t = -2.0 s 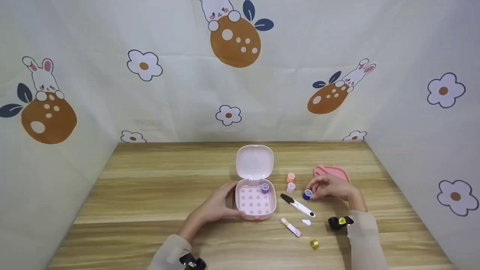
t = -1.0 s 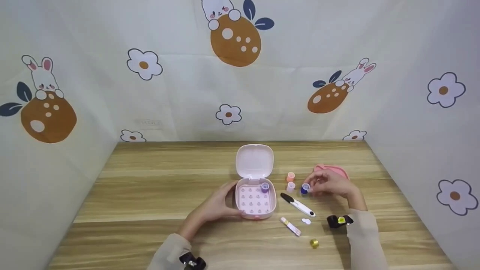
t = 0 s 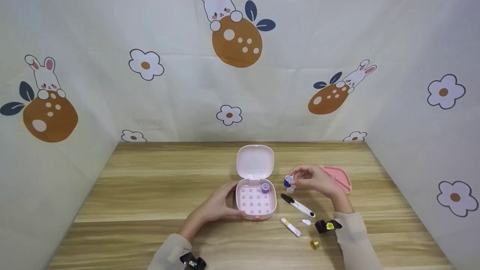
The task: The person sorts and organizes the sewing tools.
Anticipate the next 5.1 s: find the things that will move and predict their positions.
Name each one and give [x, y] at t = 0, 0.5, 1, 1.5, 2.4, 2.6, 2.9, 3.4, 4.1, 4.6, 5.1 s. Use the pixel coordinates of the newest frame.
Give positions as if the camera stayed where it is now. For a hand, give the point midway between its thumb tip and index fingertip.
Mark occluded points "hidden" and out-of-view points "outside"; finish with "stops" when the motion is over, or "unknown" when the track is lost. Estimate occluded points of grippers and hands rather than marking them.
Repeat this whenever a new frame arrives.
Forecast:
dark blue thread spool: [288, 181] [279, 178] [273, 178] [267, 179] [260, 182] [259, 182] [258, 183] [257, 186] stops
right hand: [288, 182] [279, 179] [272, 179] [266, 181] [259, 183] [258, 183] [257, 185] [256, 188] [256, 190] [259, 189] [265, 187]

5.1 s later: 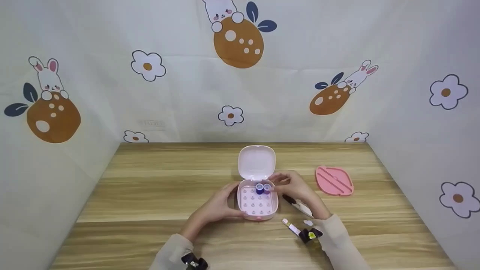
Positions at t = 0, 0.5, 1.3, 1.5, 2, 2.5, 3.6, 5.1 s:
right hand: [267, 187] [275, 182] [287, 182] [289, 180] [291, 177] [292, 179] [293, 178] [284, 175]

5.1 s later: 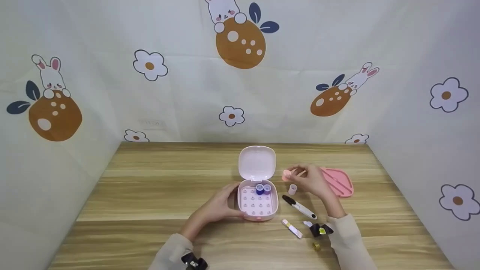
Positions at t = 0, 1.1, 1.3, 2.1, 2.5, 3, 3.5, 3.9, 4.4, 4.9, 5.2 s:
orange thread spool: [287, 175] [272, 181] [270, 181] [260, 185] [257, 184] [253, 185] [251, 186] stops
right hand: [284, 176] [270, 183] [269, 183] [258, 186] [255, 186] [251, 186] stops

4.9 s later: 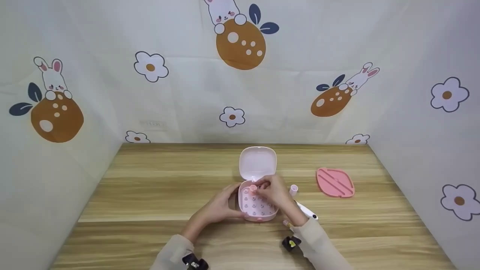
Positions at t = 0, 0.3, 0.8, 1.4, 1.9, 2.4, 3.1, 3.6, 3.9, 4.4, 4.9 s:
right hand: [252, 191] [253, 191] [259, 190] [268, 188] [278, 182] [288, 183] [293, 189] [292, 192] [292, 191] [294, 190] [294, 187]

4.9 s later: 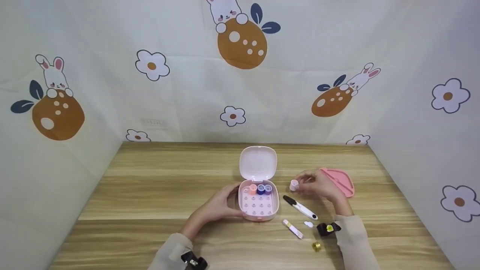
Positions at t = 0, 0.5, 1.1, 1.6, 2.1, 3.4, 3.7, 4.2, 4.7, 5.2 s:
pale pink thread spool: [294, 184] [291, 183] [287, 181] [279, 181] [270, 184] [251, 183] [248, 184] [247, 185] stops
right hand: [294, 187] [291, 184] [285, 183] [278, 183] [269, 186] [250, 186] [246, 187] [245, 188] stops

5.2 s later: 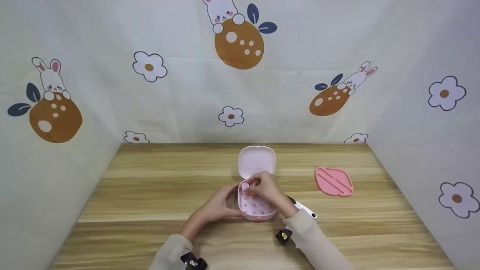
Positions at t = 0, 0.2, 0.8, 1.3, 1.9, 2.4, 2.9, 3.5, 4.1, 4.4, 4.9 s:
right hand: [244, 190] [243, 191] [245, 191] [246, 189] [247, 188] [251, 189] [257, 189] [267, 187] [275, 184] [281, 181] [292, 177]

